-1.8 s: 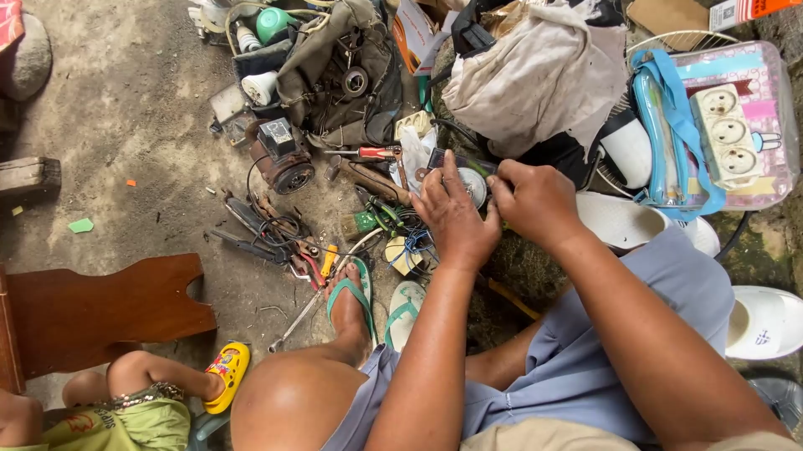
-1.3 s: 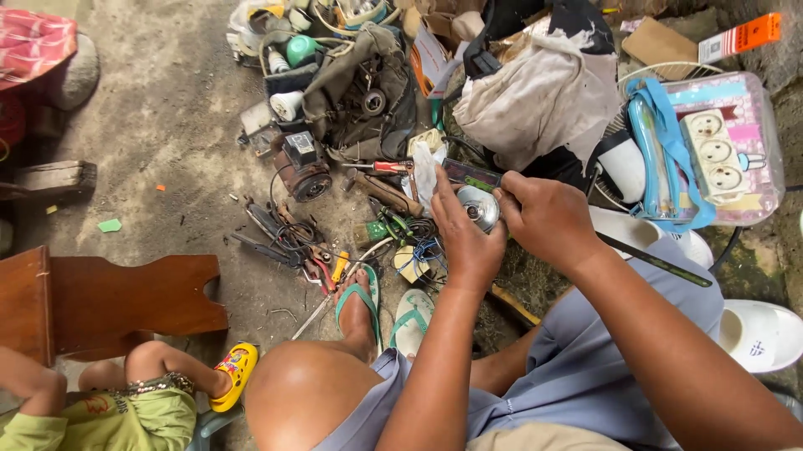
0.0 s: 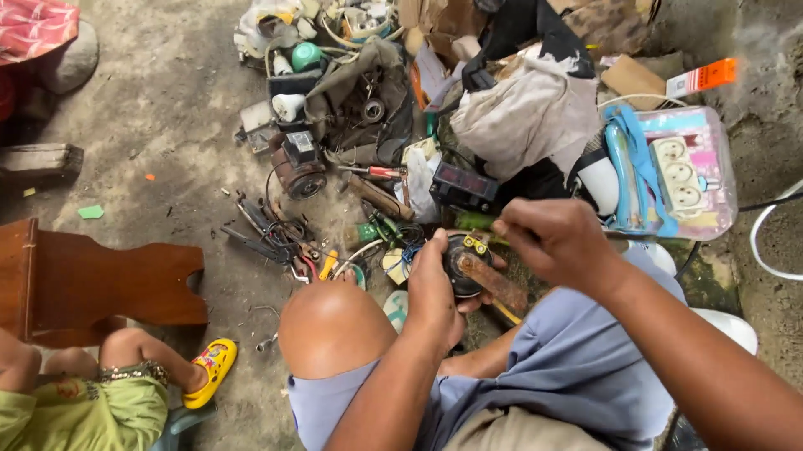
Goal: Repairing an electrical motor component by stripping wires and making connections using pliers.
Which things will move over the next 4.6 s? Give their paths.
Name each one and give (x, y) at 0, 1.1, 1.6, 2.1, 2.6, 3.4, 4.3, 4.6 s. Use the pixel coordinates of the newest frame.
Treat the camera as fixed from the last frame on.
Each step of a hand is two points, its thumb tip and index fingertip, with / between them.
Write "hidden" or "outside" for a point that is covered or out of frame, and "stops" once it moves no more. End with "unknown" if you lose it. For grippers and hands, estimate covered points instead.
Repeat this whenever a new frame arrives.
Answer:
round black electric horn with rusty bracket: (467, 264) (474, 286) (471, 283) (457, 272) (455, 269) (462, 268) (465, 282) (469, 279)
green and black hacksaw blade: (565, 233) (600, 223) (584, 224) (569, 226) (565, 237) (550, 254) (586, 204) (579, 226)
left hand: (437, 229)/(451, 237) (462, 243)/(469, 259) (447, 247)/(483, 263) (424, 233)/(442, 246) (420, 245)/(452, 244) (430, 232)/(440, 246) (436, 242)/(475, 257) (442, 248)/(475, 253)
right hand: (503, 224)/(514, 235) (536, 222)/(545, 232) (540, 219)/(556, 226) (514, 213)/(538, 230) (520, 226)/(538, 239) (492, 249)/(511, 262) (512, 212)/(532, 220) (521, 220)/(540, 227)

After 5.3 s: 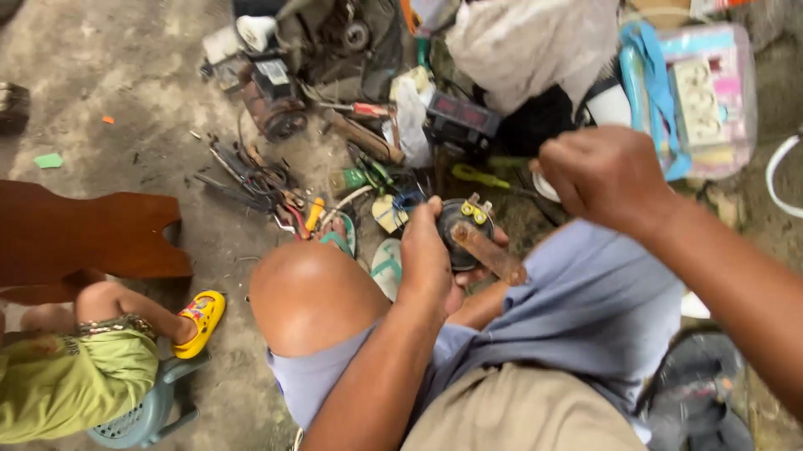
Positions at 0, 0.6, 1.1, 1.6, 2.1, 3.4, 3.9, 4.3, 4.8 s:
round black electric horn with rusty bracket: (465, 233) (468, 234) (472, 236) (472, 233) (469, 231) (468, 217) (472, 218) (465, 231) (464, 242)
green and black hacksaw blade: (609, 158) (597, 177) (629, 149) (604, 154) (592, 178) (588, 234) (599, 228) (589, 208) (599, 183)
left hand: (431, 202)/(471, 206) (438, 196)/(457, 209) (438, 206)/(463, 215) (439, 203)/(478, 211) (441, 189)/(483, 214) (456, 206)/(468, 198) (447, 204)/(467, 198) (434, 214)/(467, 208) (433, 203)/(465, 217)
right hand: (544, 159)/(568, 170) (517, 183)/(520, 196) (546, 171)/(543, 173) (556, 157)/(562, 163) (539, 172)/(544, 177) (516, 202)/(518, 197) (521, 200)/(519, 192) (527, 195)/(533, 191) (548, 178)/(554, 188)

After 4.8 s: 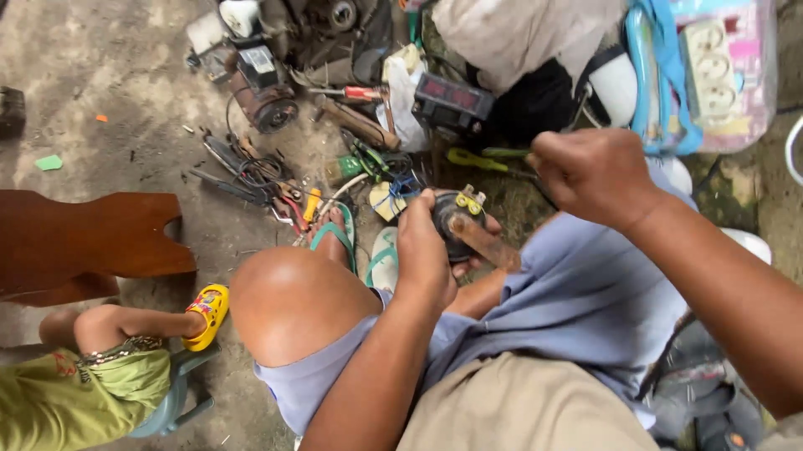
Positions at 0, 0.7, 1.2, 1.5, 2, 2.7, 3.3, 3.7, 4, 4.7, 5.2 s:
round black electric horn with rusty bracket: (458, 224) (453, 214) (453, 217) (390, 192) (284, 127) (382, 193) (393, 214) (385, 218) (386, 222) (393, 191) (396, 191)
green and black hacksaw blade: (596, 158) (605, 169) (585, 192) (591, 174) (555, 196) (538, 186) stops
left hand: (423, 185)/(458, 198) (422, 179)/(450, 185) (418, 182)/(446, 187) (347, 163)/(392, 149) (255, 85)/(288, 85) (370, 165)/(391, 165) (380, 194)/(399, 188) (370, 197)/(388, 192) (373, 198)/(388, 191) (388, 182)/(402, 170) (396, 188)/(409, 179)
right hand: (545, 151)/(551, 162) (521, 172)/(537, 186) (518, 181)/(528, 189) (521, 202)/(522, 192) (498, 217)/(499, 212) (447, 226)/(450, 212) (468, 225)/(465, 209) (462, 220)/(451, 210) (444, 234)/(429, 221) (432, 181)/(427, 170) (427, 181)/(423, 172)

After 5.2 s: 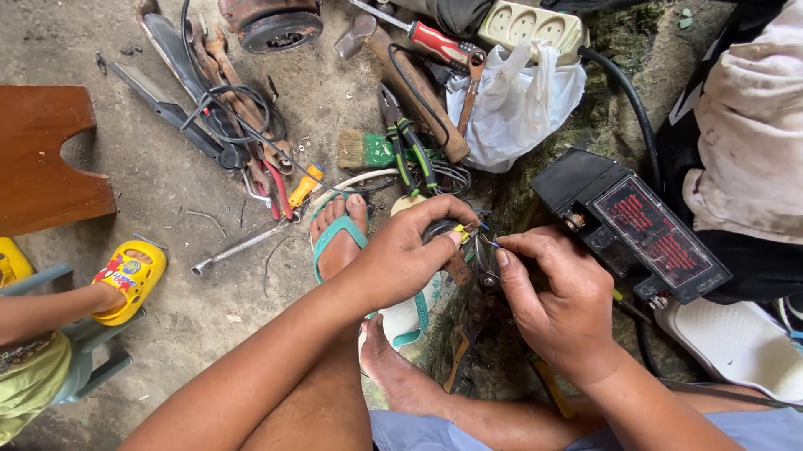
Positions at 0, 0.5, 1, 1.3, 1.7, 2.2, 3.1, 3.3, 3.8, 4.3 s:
round black electric horn with rusty bracket: (449, 241) (446, 247) (440, 249) (442, 249) (439, 248) (437, 241) (432, 242) (423, 239) (394, 213) (371, 220)
short blue wire: (497, 246) (488, 249) (481, 252) (482, 252) (483, 254) (487, 246) (471, 271) (464, 273) (558, 274) (594, 310)
left hand: (453, 239)/(471, 227) (449, 253)/(469, 237) (447, 260)/(467, 245) (448, 263)/(470, 249) (444, 247)/(465, 230) (427, 231)/(453, 212) (413, 194)/(452, 206) (401, 183)/(448, 202) (363, 165)/(419, 181) (335, 183)/(382, 189)
right hand: (505, 257)/(504, 243) (500, 258)/(496, 249) (491, 255)/(484, 252) (490, 255)/(484, 252) (492, 258)/(486, 252) (499, 253)/(490, 249) (456, 276)/(462, 257) (447, 288)/(454, 258) (570, 289)/(570, 266) (465, 232)/(464, 221)

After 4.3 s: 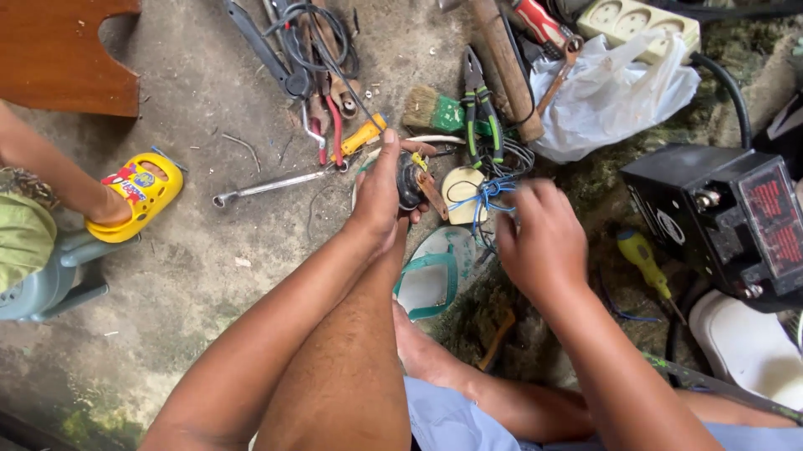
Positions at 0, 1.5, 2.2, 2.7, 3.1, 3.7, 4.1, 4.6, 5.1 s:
round black electric horn with rusty bracket: (413, 180) (396, 180) (398, 189) (389, 185) (379, 175) (379, 176) (384, 179) (380, 182) (402, 177)
pliers with green and black handles: (478, 108) (484, 212) (483, 217) (472, 210) (454, 200) (448, 173) (452, 177) (458, 190) (484, 179)
left hand: (387, 132)/(429, 151) (393, 144)/(424, 129) (395, 158)/(422, 155) (389, 160)/(414, 151) (371, 144)/(399, 150) (366, 134)/(394, 149) (377, 146)/(399, 145) (374, 154)/(394, 128) (391, 147)/(415, 142)
right hand: (504, 214)/(507, 202) (503, 257)/(504, 220) (516, 261)/(499, 233) (514, 256)/(494, 202) (490, 250)/(473, 206) (502, 176)/(463, 141) (500, 178)/(469, 146) (511, 232)/(484, 173) (515, 213)/(516, 165)

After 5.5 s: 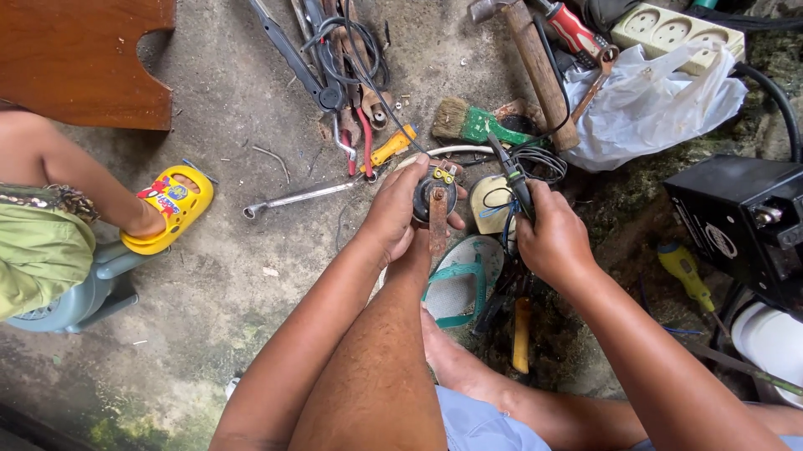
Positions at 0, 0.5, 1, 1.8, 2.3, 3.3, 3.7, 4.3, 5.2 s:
round black electric horn with rusty bracket: (434, 195) (454, 198) (465, 193) (503, 250) (634, 410) outside outside outside outside
short blue wire: (665, 327) (665, 327) (665, 327) (654, 344) outside outside outside outside outside
pliers with green and black handles: (513, 178) (490, 209) (498, 221) (498, 221) hidden hidden hidden hidden hidden
left hand: (421, 159)/(454, 168) (443, 161)/(475, 163) (472, 173)/(485, 160) (512, 233)/(538, 212) (654, 412)/(694, 398) outside outside outside outside
right hand: (518, 220)/(526, 186) (501, 241)/(510, 197) (543, 306)/(548, 290) (621, 339)/(622, 335) outside outside outside outside outside

